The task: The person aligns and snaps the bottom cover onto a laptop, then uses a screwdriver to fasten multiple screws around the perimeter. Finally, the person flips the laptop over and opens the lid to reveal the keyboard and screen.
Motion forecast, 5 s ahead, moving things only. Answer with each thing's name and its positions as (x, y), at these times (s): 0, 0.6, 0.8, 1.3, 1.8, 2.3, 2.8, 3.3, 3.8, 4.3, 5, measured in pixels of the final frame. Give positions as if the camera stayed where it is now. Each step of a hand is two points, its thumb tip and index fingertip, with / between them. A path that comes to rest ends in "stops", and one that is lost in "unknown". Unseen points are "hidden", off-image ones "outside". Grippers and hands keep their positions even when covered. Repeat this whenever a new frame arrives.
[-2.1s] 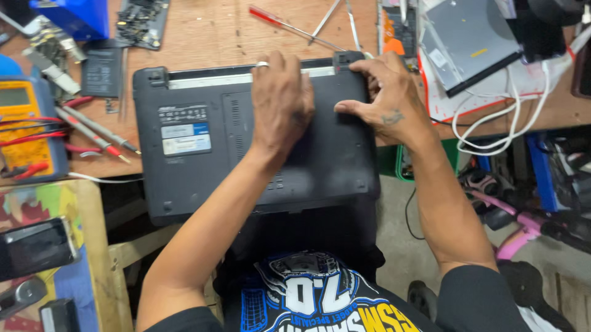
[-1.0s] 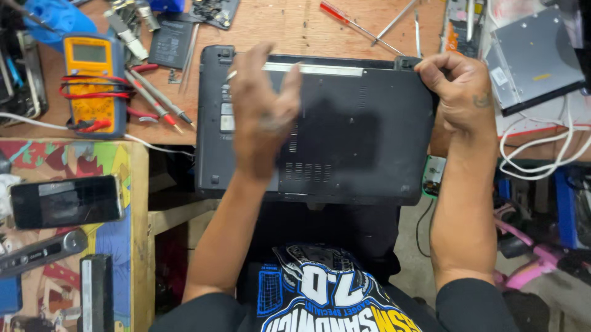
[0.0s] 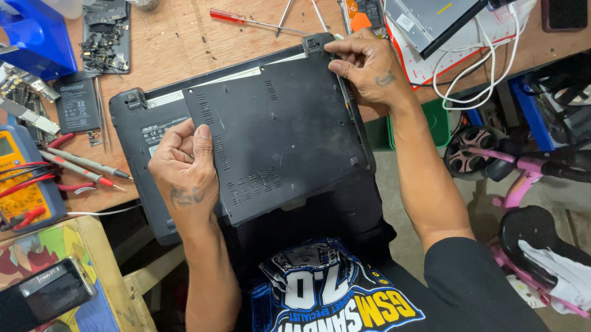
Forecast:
black laptop bottom cover panel: (277, 135) (238, 139) (219, 145) (216, 154) (247, 154) (278, 141) (275, 139) (269, 134) (270, 138) (273, 137) (275, 134)
black ASUS laptop: (240, 138) (240, 136) (237, 137) (232, 138) (234, 136) (236, 139) (234, 138) (225, 137) (227, 135) stops
left hand: (206, 126)/(202, 117) (150, 156)/(148, 145) (128, 170)/(132, 161) (129, 175)/(133, 162) (170, 162)/(171, 151) (203, 135)/(201, 126) (206, 134)/(200, 129) (201, 131)/(195, 124) (210, 141)/(197, 133) (223, 154)/(193, 126) (226, 155)/(196, 131)
right hand: (329, 69)/(328, 49) (346, 110)/(348, 81) (345, 111)/(347, 86) (350, 103)/(350, 89) (359, 90)/(355, 85) (357, 105)/(357, 94) (348, 114)/(351, 96) (340, 160)/(349, 97) (341, 163)/(348, 97) (343, 165)/(348, 102) (342, 159)/(351, 101)

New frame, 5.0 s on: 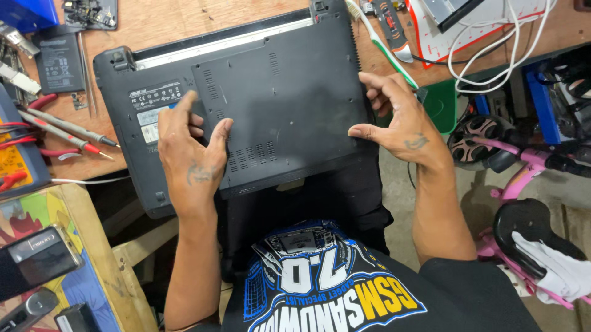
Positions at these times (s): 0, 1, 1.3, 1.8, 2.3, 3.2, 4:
black laptop bottom cover panel: (281, 106) (299, 102) (302, 101) (272, 107) (270, 108) (298, 104) (289, 103)
black ASUS laptop: (235, 101) (242, 101) (240, 99) (243, 104) stops
left hand: (229, 124)/(198, 96) (327, 38)/(313, 24) (329, 41)/(318, 24) (342, 41)/(326, 35) (337, 96)/(333, 60) (309, 113)/(284, 73) (290, 196)/(267, 161)
right hand: (348, 137)/(362, 77) (359, 80)/(373, 88) (357, 73)/(372, 88) (356, 75)/(373, 85) (351, 70)/(367, 75) (301, 79)/(308, 29) (342, 83)/(349, 43)

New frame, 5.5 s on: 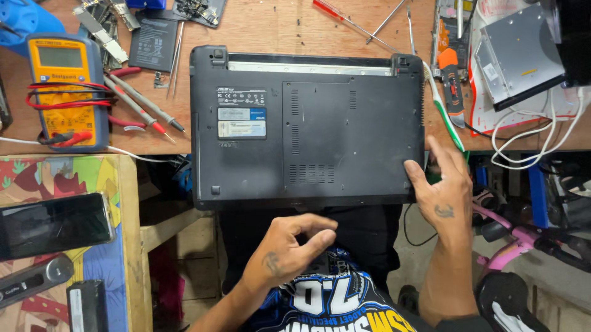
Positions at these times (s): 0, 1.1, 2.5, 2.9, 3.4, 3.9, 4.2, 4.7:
red-handled screwdriver: (349, 22) (349, 22) (349, 22) (349, 22) outside outside outside outside
left hand: (326, 229)/(331, 225) (203, 160)/(191, 154) (305, 161)/(300, 139) (333, 157)/(332, 126) (325, 150)/(326, 137) stops
right hand: (409, 168)/(434, 142) (355, 162)/(379, 113) (342, 161)/(350, 126) (379, 48)/(381, 42) outside outside outside outside

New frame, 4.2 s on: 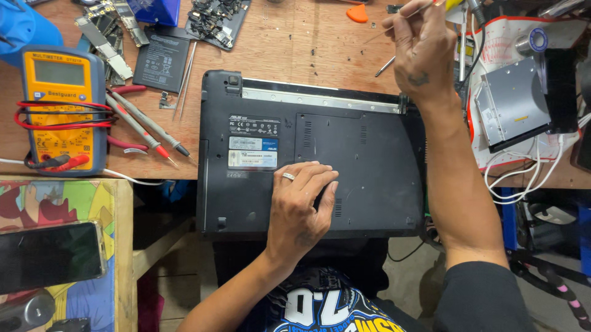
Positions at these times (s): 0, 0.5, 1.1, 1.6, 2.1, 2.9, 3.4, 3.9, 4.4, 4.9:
red-handled screwdriver: (423, 9) (424, 14) (431, 32) (383, 84) (372, 86) (405, 112) (416, 130) (445, 129) (437, 140) (389, 137)
tiny black screw: hidden (362, 52) (338, 70) (302, 115) (301, 118) (307, 140) (311, 153) (311, 154) (313, 159) (308, 159)
left hand: (333, 185)/(335, 175) (333, 184)/(335, 176) (333, 185)/(334, 176) (333, 185)/(334, 177) (333, 185)/(333, 178) (305, 157)/(297, 127) (310, 157)/(310, 150) (306, 162)/(311, 158) (309, 162)/(312, 160) (279, 160)/(285, 129)
right hand: (400, 16)/(406, 18) (400, 23)/(404, 23) (389, 48)/(397, 44) (342, 97)/(352, 85) (336, 101)/(345, 92) (358, 124)/(366, 118) (362, 141)/(370, 130) (382, 137)/(394, 128) (368, 146)/(383, 138) (343, 140)/(345, 136)

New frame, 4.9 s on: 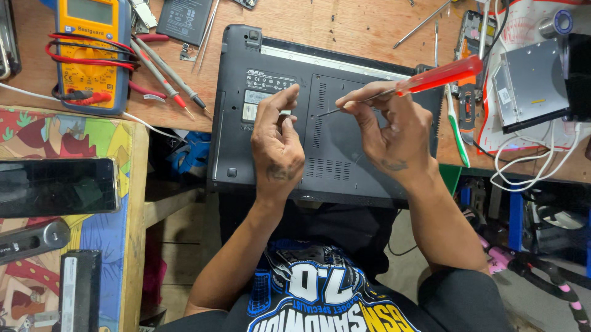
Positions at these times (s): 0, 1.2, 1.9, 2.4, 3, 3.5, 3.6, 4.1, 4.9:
red-handled screwdriver: (402, 89) (358, 88) (349, 77) (349, 72) (342, 84) (343, 81) (347, 80) (348, 71) (345, 66)
left hand: (289, 120)/(298, 86) (291, 119)/(298, 91) (315, 110)/(325, 104) (314, 109)/(327, 100) (319, 107)/(327, 100) (311, 112)/(332, 97) (310, 114)/(334, 94) (315, 108)/(334, 94) (302, 114)/(326, 95)
right hand: (354, 98)/(357, 94) (327, 101)/(332, 96) (328, 101)/(318, 87) (322, 102)/(325, 85) (318, 100)/(328, 84) (338, 118)/(363, 86) (338, 105)/(363, 67) (341, 80)/(361, 43) (344, 69)/(367, 36)

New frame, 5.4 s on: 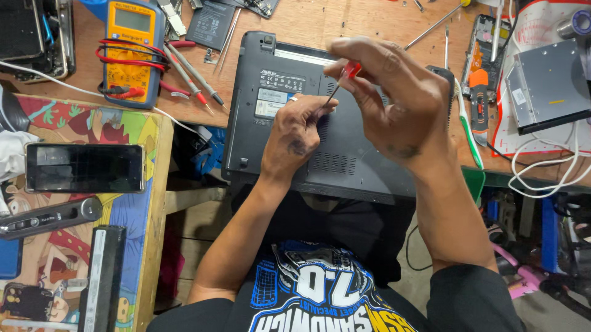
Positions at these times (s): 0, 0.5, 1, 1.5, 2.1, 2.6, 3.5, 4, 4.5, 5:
red-handled screwdriver: (346, 76) (369, 78) (347, 65) (347, 73) (339, 84) (423, 21) outside outside (413, 11) (406, 44)
tiny black screw: hidden hidden hidden hidden hidden hidden (343, 42) (345, 40) (337, 58) (316, 90)
left hand: (317, 113)/(335, 99) (321, 109)/(331, 98) (325, 107)/(332, 101) (326, 106)/(335, 100) (321, 110)/(335, 102) (324, 109)/(329, 91) (318, 101)/(326, 90) (310, 100)/(317, 82) (317, 94)/(314, 72) (325, 94)/(323, 82)
right hand: (339, 74)/(344, 47) (366, 69)/(371, 37) (335, 66)/(353, 29) (335, 77)/(362, 40) (329, 98)/(333, 85) (391, 34)/(391, 32) (366, 6)/(371, 2) (369, 5)/(375, 2) (377, 27)/(382, 21) (361, 57)/(370, 51)

